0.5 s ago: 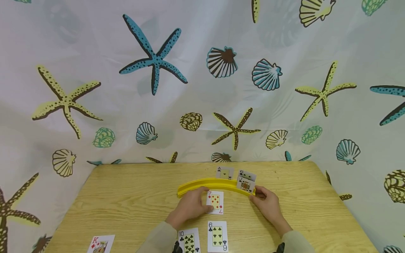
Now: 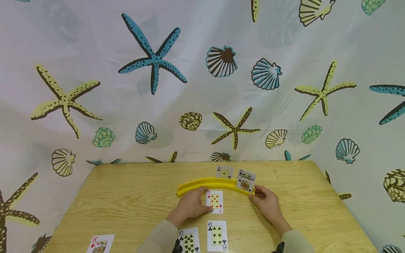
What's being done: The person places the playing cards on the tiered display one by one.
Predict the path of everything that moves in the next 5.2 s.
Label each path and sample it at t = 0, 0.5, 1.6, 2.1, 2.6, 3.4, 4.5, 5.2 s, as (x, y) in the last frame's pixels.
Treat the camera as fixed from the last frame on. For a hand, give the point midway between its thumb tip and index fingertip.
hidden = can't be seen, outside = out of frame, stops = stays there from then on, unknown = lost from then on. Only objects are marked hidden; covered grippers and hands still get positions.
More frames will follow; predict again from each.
seven of diamonds card: (215, 202) (214, 202) (216, 201) (218, 194) (220, 187) (225, 179) stops
left hand: (200, 192) (199, 192) (200, 185) (202, 181) (204, 176) (208, 170) stops

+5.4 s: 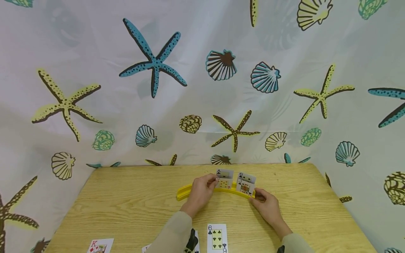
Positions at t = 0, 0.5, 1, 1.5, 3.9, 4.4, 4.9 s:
left hand: (207, 174) (203, 175) (174, 181) (147, 190) (99, 232) unknown

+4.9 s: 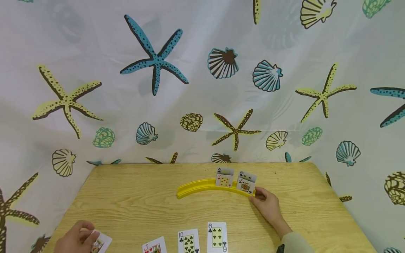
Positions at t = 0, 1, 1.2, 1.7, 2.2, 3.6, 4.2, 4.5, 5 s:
king of diamonds card: hidden (125, 214) (132, 209) (153, 195) (170, 185) (199, 173) (201, 174) stops

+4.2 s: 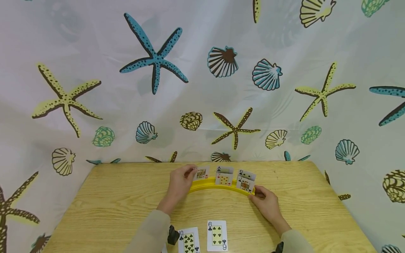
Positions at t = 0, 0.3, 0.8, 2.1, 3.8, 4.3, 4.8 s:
left hand: (188, 164) (189, 165) (190, 165) (164, 191) unknown

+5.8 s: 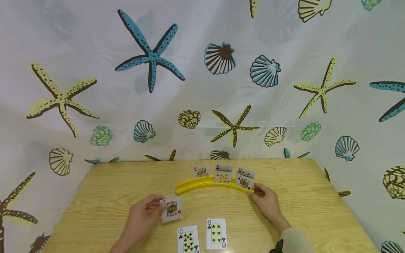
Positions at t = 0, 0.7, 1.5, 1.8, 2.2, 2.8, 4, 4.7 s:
jack of hearts card: (171, 209) (189, 191) (196, 182) (199, 180) stops
left hand: (160, 194) (177, 181) (184, 174) (186, 172) stops

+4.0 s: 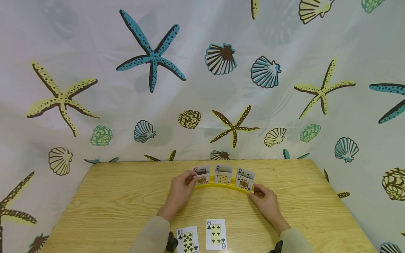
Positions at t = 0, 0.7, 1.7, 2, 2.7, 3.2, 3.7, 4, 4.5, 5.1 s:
left hand: (189, 172) (189, 172) (176, 196) (175, 210) (174, 224) (173, 226) stops

